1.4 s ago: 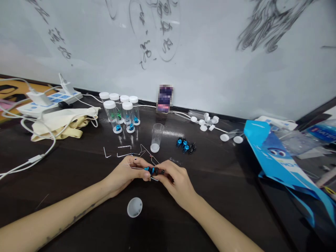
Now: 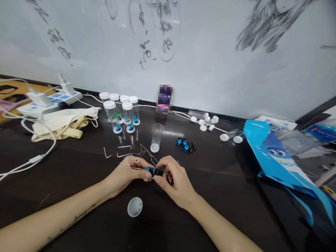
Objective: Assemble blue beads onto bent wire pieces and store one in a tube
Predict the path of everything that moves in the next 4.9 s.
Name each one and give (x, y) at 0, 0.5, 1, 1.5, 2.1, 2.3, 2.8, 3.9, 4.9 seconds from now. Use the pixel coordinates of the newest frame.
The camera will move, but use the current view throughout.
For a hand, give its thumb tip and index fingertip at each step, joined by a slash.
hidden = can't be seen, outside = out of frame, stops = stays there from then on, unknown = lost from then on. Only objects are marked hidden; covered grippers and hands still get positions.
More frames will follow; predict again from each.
bent wire piece with blue and black beads: (153, 172) (150, 167) (151, 166) (149, 168) (149, 168) (149, 167) (149, 167) stops
left hand: (151, 176)/(153, 170) (151, 172)/(151, 165) (150, 171)/(150, 164) (149, 173)/(150, 165) (148, 173)/(149, 166) (149, 172)/(150, 164) (149, 172)/(150, 164) (149, 169)/(150, 163) (148, 168)/(149, 162)
right hand: (156, 176)/(156, 171) (155, 169)/(155, 171) (152, 172)/(155, 165) (154, 170)/(154, 163) (156, 166)/(157, 174) (153, 171)/(155, 170) (154, 169)/(154, 168) (154, 168)/(154, 168) (155, 169)/(154, 165)

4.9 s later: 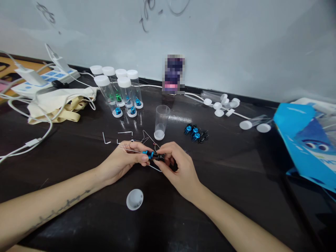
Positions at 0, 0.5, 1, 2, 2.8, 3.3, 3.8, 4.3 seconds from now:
right hand: (158, 161)/(156, 157) (159, 157)/(159, 162) (170, 151)/(157, 158) (157, 160)/(157, 161) (156, 159)/(158, 162) (156, 161)/(156, 159) (160, 155)/(161, 167) (158, 155)/(160, 167)

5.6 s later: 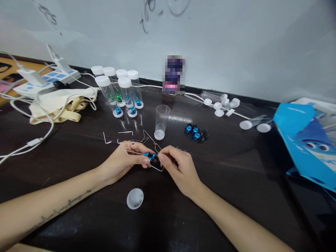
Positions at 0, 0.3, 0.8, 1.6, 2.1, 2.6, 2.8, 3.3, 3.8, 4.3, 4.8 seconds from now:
right hand: (159, 155)/(160, 163) (165, 152)/(160, 154) (165, 151)/(160, 161) (160, 156)/(163, 168) (157, 160)/(158, 161) (166, 151)/(159, 160) (167, 151)/(159, 161) (170, 151)/(159, 158) (170, 151)/(159, 158) (171, 150)/(159, 156) (171, 150)/(158, 156)

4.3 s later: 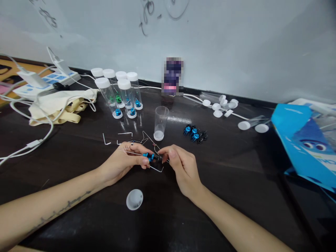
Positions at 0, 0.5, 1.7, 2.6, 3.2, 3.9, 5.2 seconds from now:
right hand: (170, 150)/(158, 157) (170, 151)/(157, 156) (157, 157)/(158, 165) (157, 160)/(157, 164) (166, 153)/(158, 160) (158, 157)/(159, 166) (164, 152)/(160, 163)

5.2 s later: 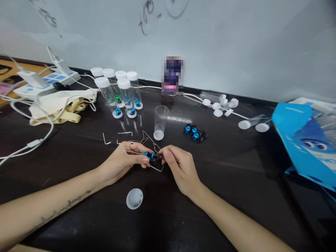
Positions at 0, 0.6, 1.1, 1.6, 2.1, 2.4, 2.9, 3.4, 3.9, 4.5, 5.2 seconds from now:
right hand: (164, 151)/(160, 162) (169, 151)/(157, 157) (169, 151)/(157, 158) (170, 150)/(157, 157) (170, 151)/(157, 155) (171, 150)/(157, 156) stops

